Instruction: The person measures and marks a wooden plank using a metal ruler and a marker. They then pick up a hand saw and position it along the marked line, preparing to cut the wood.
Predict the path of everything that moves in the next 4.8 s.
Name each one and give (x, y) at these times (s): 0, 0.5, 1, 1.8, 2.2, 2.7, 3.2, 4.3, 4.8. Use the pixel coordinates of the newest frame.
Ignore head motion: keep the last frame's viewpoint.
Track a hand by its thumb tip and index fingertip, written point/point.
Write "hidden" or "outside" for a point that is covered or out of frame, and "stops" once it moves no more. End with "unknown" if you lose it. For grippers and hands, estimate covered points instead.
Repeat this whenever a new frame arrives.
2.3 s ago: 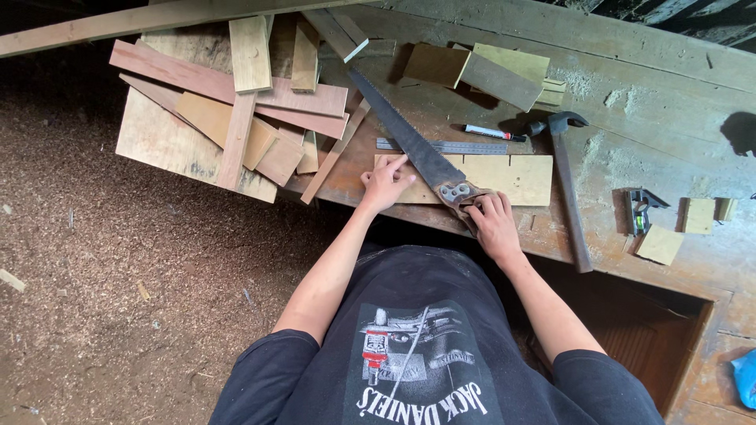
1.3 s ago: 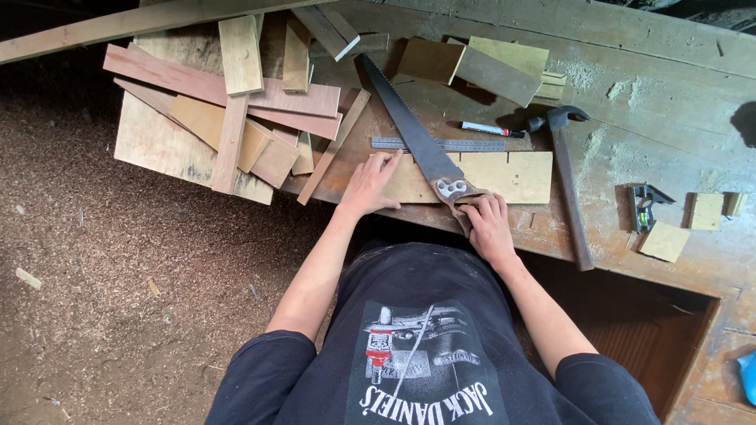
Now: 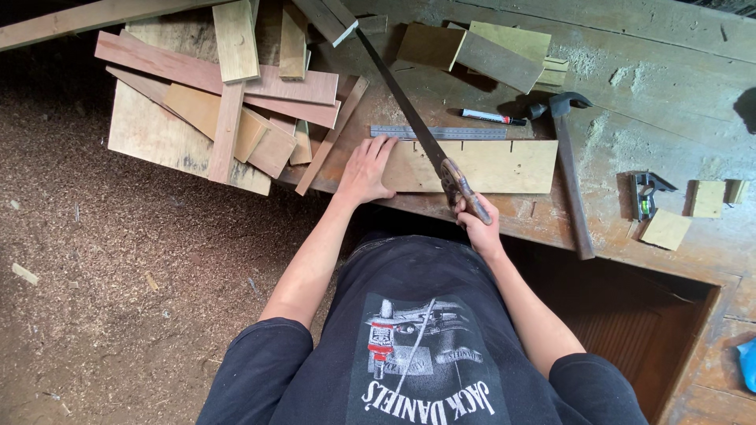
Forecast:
hand saw: (428, 142) (425, 141) (426, 140) (431, 144) (443, 139) (451, 146) (450, 142) (429, 136) (427, 136)
metal ruler: (438, 132) (438, 132) (438, 132) (446, 135) (459, 134) (462, 133) (459, 138) (448, 138) (446, 137)
pale wooden plank with black marks: (465, 166) (465, 166) (465, 166) (469, 164) (482, 164) (484, 170) stops
left hand: (392, 195)/(394, 137) (392, 192)/(393, 136) (391, 193)/(393, 134) (391, 193)/(395, 135) (406, 188)/(407, 139) (400, 145)/(404, 126) (397, 137)/(394, 125) (382, 151)/(386, 135) (386, 149)/(387, 135)
right hand: (458, 215)/(460, 207) (454, 215)/(455, 209) (456, 214)/(458, 208) (466, 214)/(469, 209) (456, 214)/(459, 210) (453, 220)/(456, 216) (458, 215)/(460, 212) (443, 211)/(447, 201) (446, 213)/(443, 202)

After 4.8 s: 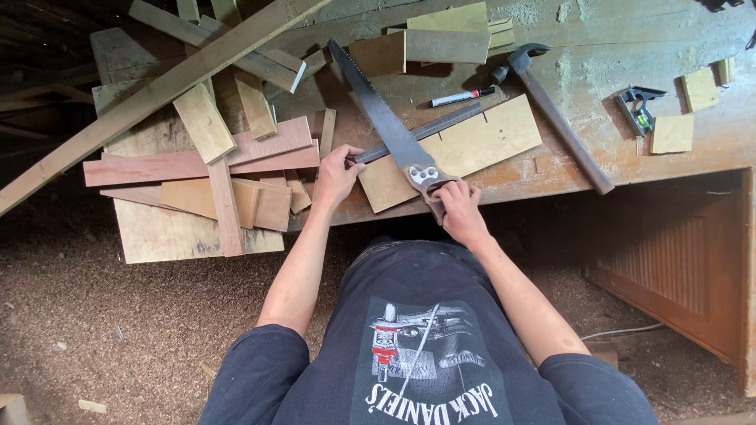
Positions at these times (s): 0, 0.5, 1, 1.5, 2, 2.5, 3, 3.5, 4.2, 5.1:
hand saw: (397, 139) (436, 129) (429, 130) (429, 128) (430, 127) (433, 125) (433, 125) (433, 125) (427, 129) (430, 137)
right hand: (442, 204)/(435, 195) (471, 198)/(470, 191) (462, 195)/(463, 191) (462, 194)/(463, 190) (463, 192)/(464, 188) (466, 189)/(469, 181) (466, 191)/(469, 182) (465, 190)/(468, 183) (459, 195)/(460, 192) (459, 210)/(462, 206)

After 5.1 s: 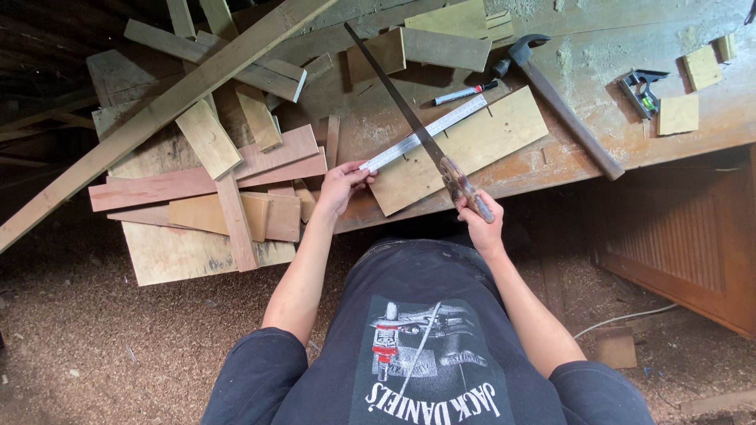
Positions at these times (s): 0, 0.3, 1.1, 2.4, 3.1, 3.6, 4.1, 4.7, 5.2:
hand saw: (426, 138) (447, 132) (509, 102) (494, 114) (588, 50) (579, 46) (565, 48) stops
metal ruler: (424, 135) (428, 134) (435, 147) (421, 140) (429, 135) (428, 142) (424, 142) (407, 146) (414, 150)
pale wooden plank with black marks: (457, 150) (457, 150) (453, 150) (459, 145) (458, 145) (458, 145) (440, 153) (444, 144) (444, 144)
left hand: (365, 170)/(370, 162) (369, 176)/(373, 167) (399, 172)/(388, 152) (472, 123)/(476, 109) (463, 138)/(458, 108) (431, 155)/(426, 135) (390, 176)/(379, 151) (363, 165)/(360, 159) (368, 175)/(366, 168)
right hand: (460, 209)/(462, 204) (472, 207)/(476, 201) (520, 184)/(525, 179) (532, 186)/(531, 176) (579, 149)/(588, 123) (572, 142)/(575, 120) (494, 144)/(489, 115) (447, 145)/(447, 138) (455, 142)/(462, 132)

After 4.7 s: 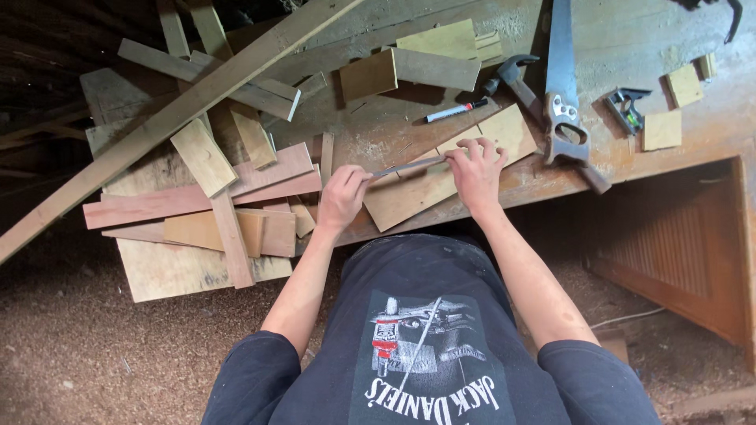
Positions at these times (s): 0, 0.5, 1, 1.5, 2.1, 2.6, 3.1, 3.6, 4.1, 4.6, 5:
metal ruler: (411, 164) (418, 168) (422, 160) (428, 163) (442, 163) (426, 176) (421, 171) (441, 170) stops
left hand: (368, 182)/(366, 177) (373, 192)/(371, 186) (345, 167)/(353, 159) (352, 174)/(359, 166) (381, 195)/(387, 182) (358, 200)/(366, 192) (352, 190)/(360, 180) (369, 194)/(377, 185) (367, 191)/(377, 180) (359, 182)/(365, 181) (357, 189)/(363, 184)
right hand: (450, 162)/(449, 155) (457, 160)/(464, 151) (487, 155)/(491, 144) (475, 157)/(474, 154) (407, 184)/(412, 174) (478, 155)/(479, 146) (470, 158)/(472, 151) (419, 180)/(427, 170) (440, 164)/(429, 170) (441, 164)/(434, 157) (450, 160)/(448, 150)

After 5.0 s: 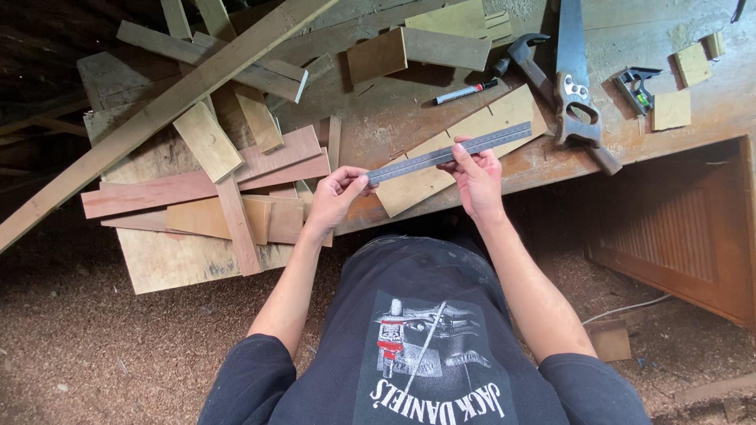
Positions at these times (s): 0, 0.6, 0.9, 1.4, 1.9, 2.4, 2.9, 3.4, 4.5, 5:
metal ruler: (449, 153) (441, 159) (440, 158) (440, 160) (440, 156) (435, 151) (419, 146) (423, 166) (436, 186) (433, 183)
pale wooden plank with black marks: (458, 151) (458, 151) (458, 151) (458, 151) (458, 151) (458, 151) (458, 151) (458, 151) (458, 151) (421, 162)
left hand: (364, 179)/(369, 175) (365, 182)/(367, 171) (368, 182)/(368, 170) (374, 182)/(375, 166) (377, 183)/(376, 166) (357, 171)/(356, 160) (345, 168)/(338, 158) (355, 200)/(352, 192) (364, 171)/(365, 159) (381, 170)/(378, 166)
right hand: (460, 148)/(458, 138) (456, 153)/(457, 143) (455, 154)/(458, 143) (459, 155)/(460, 144) (458, 153)/(459, 142) (477, 143)/(472, 134) (493, 128)/(494, 119) (499, 135)/(500, 129) (504, 156)/(500, 149) (500, 160)/(497, 153)

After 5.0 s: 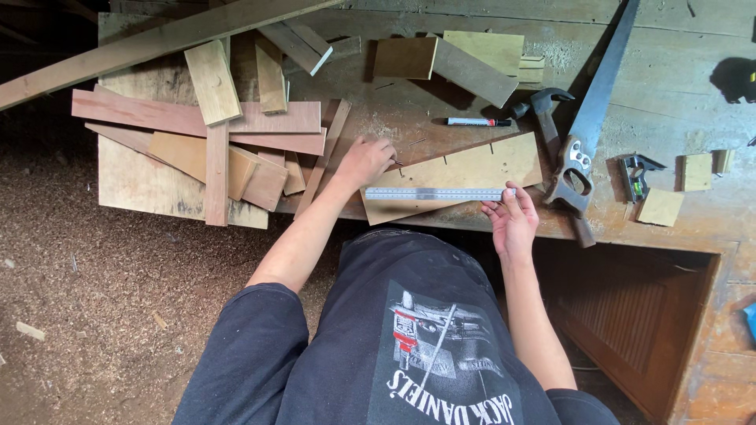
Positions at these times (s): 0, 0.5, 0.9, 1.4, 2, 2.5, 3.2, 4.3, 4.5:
metal ruler: (439, 194) (438, 191) (441, 180) (445, 177) (423, 165) (395, 187) (421, 184) (443, 184) (445, 183)
white marker with black cap: (478, 122) (478, 122) (478, 122) (478, 122) (478, 122) (478, 122) (475, 107) (476, 113) (476, 113)
left hand: (392, 164)/(390, 159) (388, 158)/(381, 154) (387, 135)/(385, 129) (389, 135)/(392, 129) (357, 165)/(361, 154) (342, 203)/(344, 198) (376, 196)/(368, 191) (391, 209)/(383, 200) (393, 210)/(386, 201)
right hand: (510, 193)/(508, 184) (509, 190)/(508, 181) (513, 193)/(514, 185) (514, 198)/(514, 191) (498, 167)/(496, 160) (461, 165)/(459, 156) (471, 111)/(465, 95) (439, 196)/(425, 185) (438, 196)/(425, 186)

